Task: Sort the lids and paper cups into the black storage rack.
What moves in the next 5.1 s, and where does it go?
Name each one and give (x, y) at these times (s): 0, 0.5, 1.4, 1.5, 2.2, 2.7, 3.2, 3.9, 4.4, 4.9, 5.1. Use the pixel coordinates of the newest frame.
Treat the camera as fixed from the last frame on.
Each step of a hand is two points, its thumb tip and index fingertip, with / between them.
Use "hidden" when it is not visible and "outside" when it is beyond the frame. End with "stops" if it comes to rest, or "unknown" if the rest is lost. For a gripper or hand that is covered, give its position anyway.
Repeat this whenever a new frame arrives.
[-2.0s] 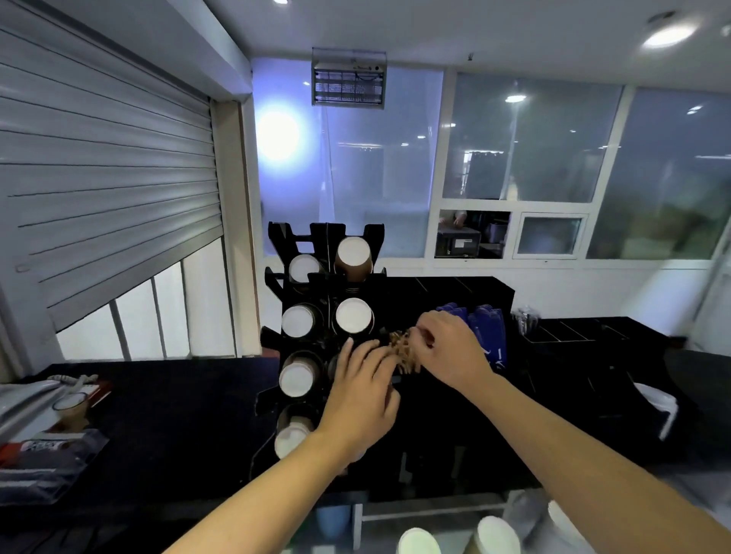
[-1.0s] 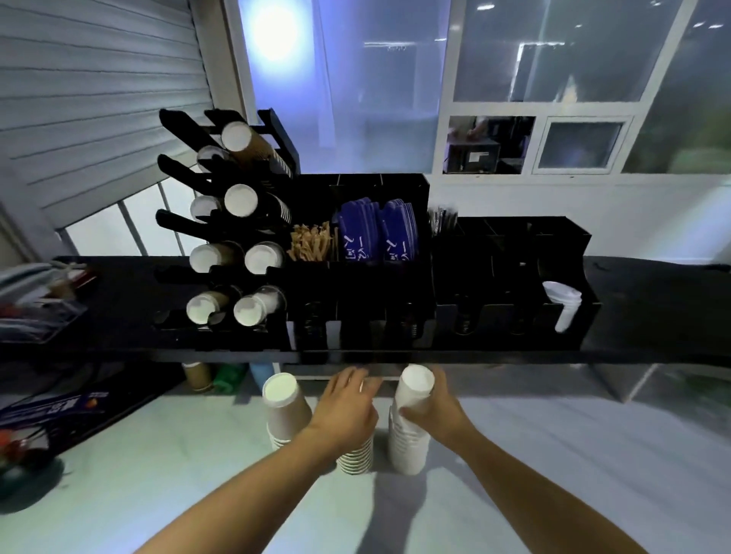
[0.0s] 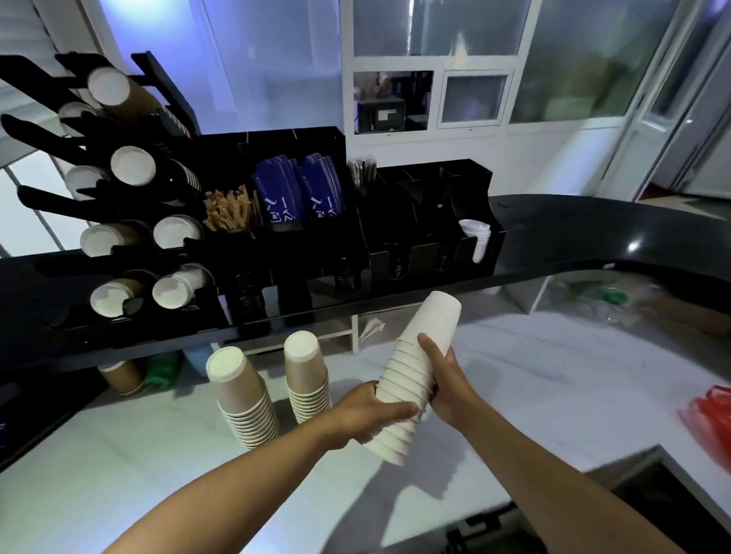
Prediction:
stack of white paper cups: (428, 337) (412, 334) (457, 333) (455, 339) (348, 252) (185, 209) (159, 212) (148, 223) (158, 227) stops
stack of white paper cups: (399, 417) (394, 415) (395, 397) (390, 396) (367, 369) stops
left hand: (416, 403)/(405, 402) (406, 397)/(396, 403) (405, 421)/(382, 382) (404, 423)/(381, 383) (344, 271)/(315, 234) (183, 234)/(156, 182) (115, 250)/(118, 238) (118, 254)/(120, 237) stops
right hand: (414, 340)/(420, 339) (394, 352)/(408, 341) (435, 359)/(454, 339) (435, 364)/(453, 343) (340, 295)/(343, 241) (167, 239)/(178, 177) (151, 238)/(158, 181) (130, 237)/(142, 194) (149, 246)/(139, 203) (149, 254)/(134, 211) (146, 255)/(130, 203)

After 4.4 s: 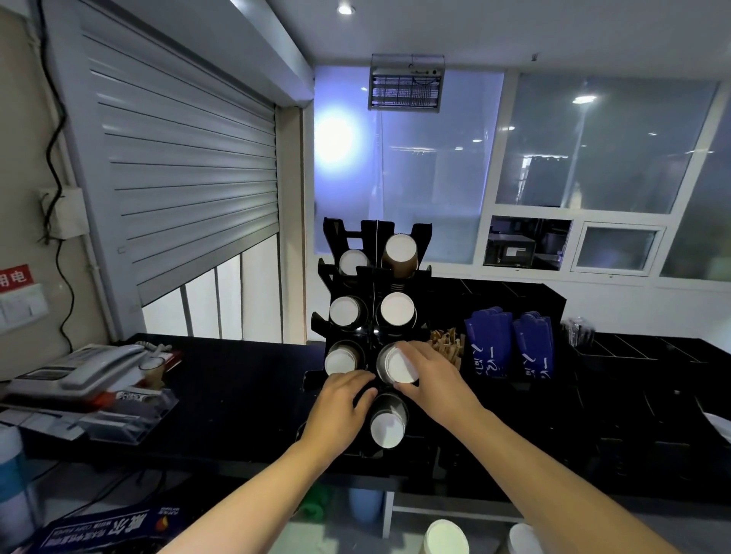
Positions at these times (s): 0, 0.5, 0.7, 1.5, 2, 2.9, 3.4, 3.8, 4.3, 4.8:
stack of white paper cups: (524, 540) (524, 540) (524, 540) (524, 540) outside (653, 428) (457, 390) (408, 422) (397, 435) (396, 427)
left hand: (374, 388)/(375, 371) (372, 389)/(372, 376) (375, 389)/(373, 374) (612, 510)/(611, 495) outside (602, 406)/(611, 407) (403, 372)/(424, 375) (359, 437)/(369, 429) (357, 454)/(365, 433) (380, 440)/(378, 435)
right hand: (397, 385)/(398, 342) (392, 392)/(393, 350) (392, 393)/(393, 343) (630, 482)/(632, 492) outside (643, 426)/(646, 378) (456, 399)/(461, 351) (410, 459)/(413, 393) (409, 472)/(405, 410) (402, 445)/(410, 413)

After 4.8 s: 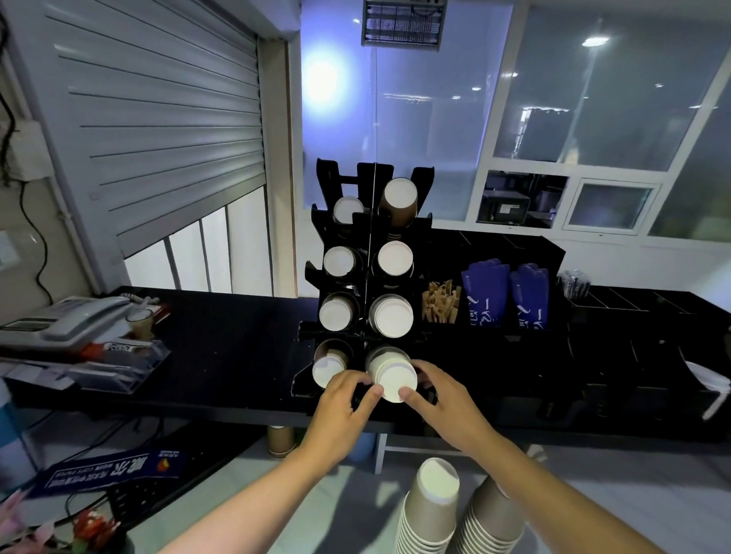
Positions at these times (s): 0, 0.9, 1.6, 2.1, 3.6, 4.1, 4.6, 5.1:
stack of brown paper cups: (497, 509) (497, 509) (497, 509) (497, 509) (585, 499) (651, 513) (639, 505) (636, 508)
stack of brown paper cups: (485, 543) (485, 543) (485, 543) (485, 543) outside outside outside outside
left hand: (378, 386)/(375, 382) (370, 385)/(366, 383) (360, 404)/(360, 373) (361, 404)/(361, 374) outside/(543, 509) outside outside outside/(608, 548)
right hand: (400, 391)/(406, 361) (402, 382)/(404, 365) (411, 409)/(411, 379) (413, 410)/(412, 377) (604, 483)/(621, 460) (653, 518)/(638, 512) (641, 509)/(631, 503) (633, 502)/(647, 506)

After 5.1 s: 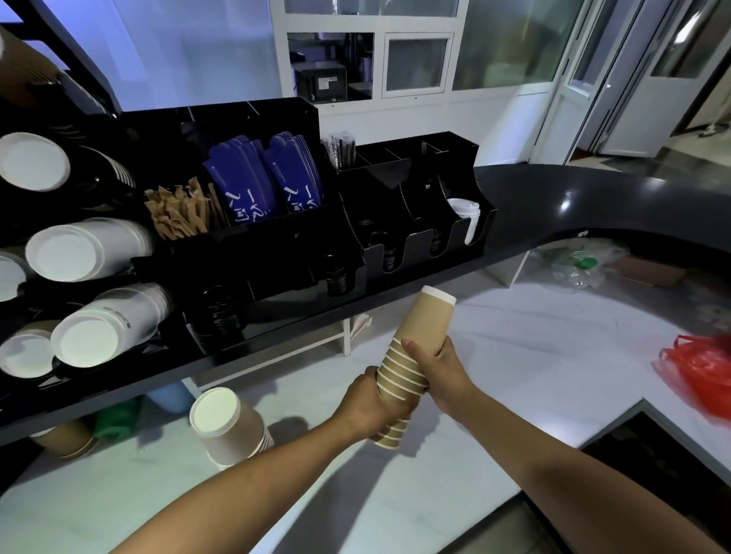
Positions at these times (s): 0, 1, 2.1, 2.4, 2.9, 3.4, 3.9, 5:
stack of brown paper cups: (418, 338) (422, 330) (418, 316) (351, 236) outside outside outside outside
stack of brown paper cups: (392, 414) (379, 398) (380, 418) (380, 418) hidden hidden hidden hidden
left hand: (416, 406)/(394, 383) (400, 413)/(370, 376) (403, 370)/(380, 324) (362, 299)/(319, 228) outside outside outside outside
right hand: (401, 341)/(421, 335) (406, 348)/(431, 319) (406, 339)/(426, 295) (338, 274)/(357, 219) outside outside outside outside

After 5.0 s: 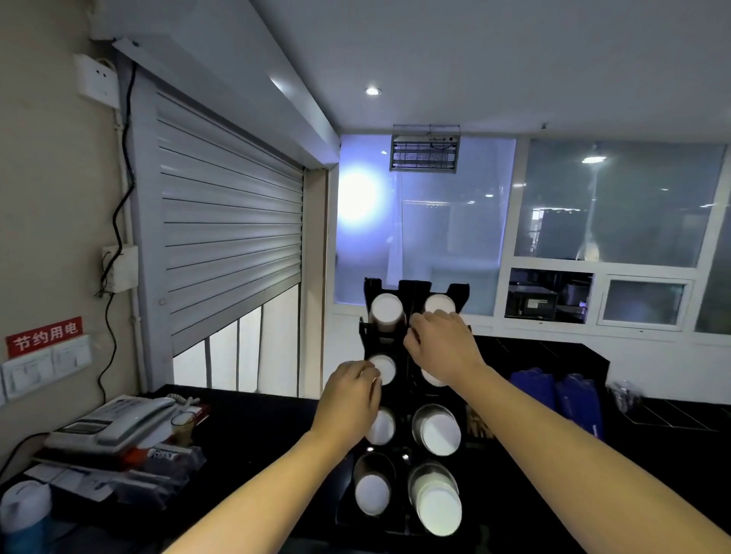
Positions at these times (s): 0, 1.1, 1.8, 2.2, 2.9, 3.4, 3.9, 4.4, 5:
stack of brown paper cups: hidden outside (668, 520) (501, 364) (392, 348) (378, 359) (380, 361) stops
left hand: (377, 382)/(375, 388) outside outside/(619, 462) (501, 411)/(461, 344) (355, 408)/(362, 378) (352, 405)/(362, 377) (355, 402)/(363, 378) (437, 482)/(440, 458) outside
right hand: (413, 337)/(423, 343) outside (654, 497)/(657, 420) (494, 376)/(520, 315) (387, 360)/(400, 316) (371, 371)/(372, 337) (376, 376)/(377, 339) (463, 449)/(459, 435) outside

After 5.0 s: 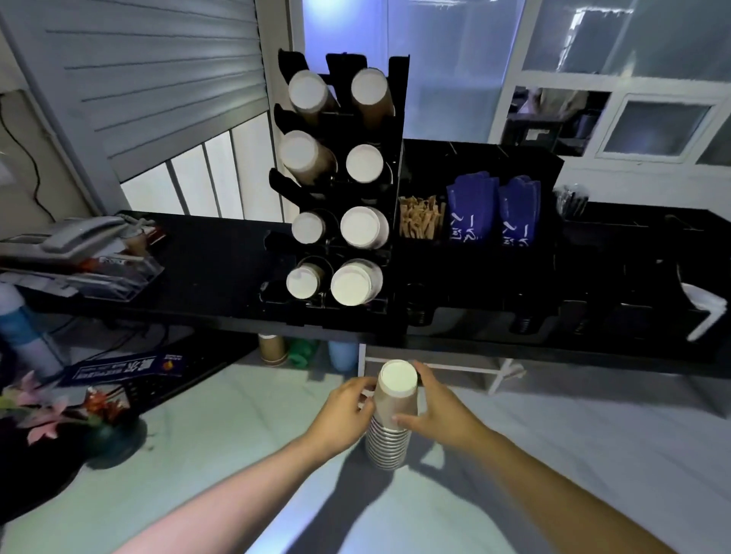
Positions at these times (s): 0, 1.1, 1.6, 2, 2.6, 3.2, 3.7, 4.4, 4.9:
stack of large brown paper cups: (395, 396) (488, 382) (486, 386) (475, 381) (474, 382) (485, 376) (491, 380) (476, 337) (464, 334)
stack of large brown paper cups: (387, 445) (436, 458) (436, 458) (424, 453) (415, 456) (429, 441) (428, 440) (428, 452) (428, 452)
left hand: (369, 399)/(383, 383) (464, 451)/(461, 437) (468, 445)/(464, 431) (456, 439)/(455, 428) (445, 460)/(443, 438) (436, 467)/(433, 416) (435, 471)/(434, 416) (477, 406)/(474, 367) (463, 402)/(462, 375)
right hand: (390, 423)/(401, 366) (472, 391)/(484, 386) (468, 390)/(480, 389) (455, 385)/(469, 384) (455, 380)/(473, 376) (467, 374)/(489, 371) (474, 381)/(495, 374) (457, 352)/(482, 332) (451, 341)/(466, 331)

